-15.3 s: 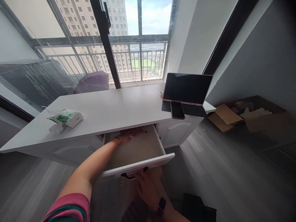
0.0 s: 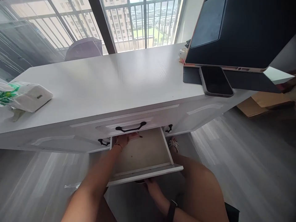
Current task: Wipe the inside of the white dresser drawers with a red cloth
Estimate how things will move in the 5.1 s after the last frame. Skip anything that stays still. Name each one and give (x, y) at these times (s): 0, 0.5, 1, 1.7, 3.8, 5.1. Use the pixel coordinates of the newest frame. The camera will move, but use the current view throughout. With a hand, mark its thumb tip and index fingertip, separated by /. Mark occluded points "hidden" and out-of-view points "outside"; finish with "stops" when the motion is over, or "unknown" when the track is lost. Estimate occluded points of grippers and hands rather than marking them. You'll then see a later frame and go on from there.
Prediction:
red cloth: (129, 136) (129, 147) (129, 168) outside (169, 183) (86, 196)
white drawer with black handle: (141, 162) (140, 161) (140, 161) (139, 167) stops
left hand: (129, 137)/(130, 132) (127, 151)/(130, 144) (119, 178)/(126, 169) outside (173, 180)/(174, 171) (101, 205)/(100, 190)
right hand: (143, 175)/(142, 177) (143, 176)/(143, 178) (142, 182)/(143, 188) (163, 176)/(164, 171) (179, 166)/(172, 164) (174, 165)/(173, 171)

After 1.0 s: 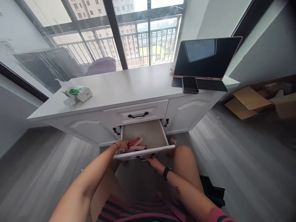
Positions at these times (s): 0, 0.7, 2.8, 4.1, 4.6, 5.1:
red cloth: (136, 145) (111, 178) (165, 156) (108, 157) (136, 156) (162, 154)
left hand: (129, 150)/(134, 146) (101, 187)/(101, 181) (167, 153)/(168, 148) (117, 164)/(117, 156) (140, 171)/(142, 151) (169, 165)/(172, 153)
right hand: (145, 157)/(146, 162) (160, 149)/(161, 148) (170, 139)/(166, 143) (166, 139)/(167, 145) unknown

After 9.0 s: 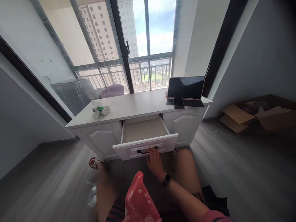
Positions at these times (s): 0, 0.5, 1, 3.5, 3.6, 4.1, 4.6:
red cloth: hidden hidden hidden hidden (141, 136) (139, 126) (135, 126)

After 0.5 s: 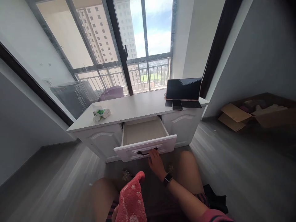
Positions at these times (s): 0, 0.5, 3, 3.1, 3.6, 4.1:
red cloth: hidden hidden hidden (141, 138) (139, 127) (135, 127)

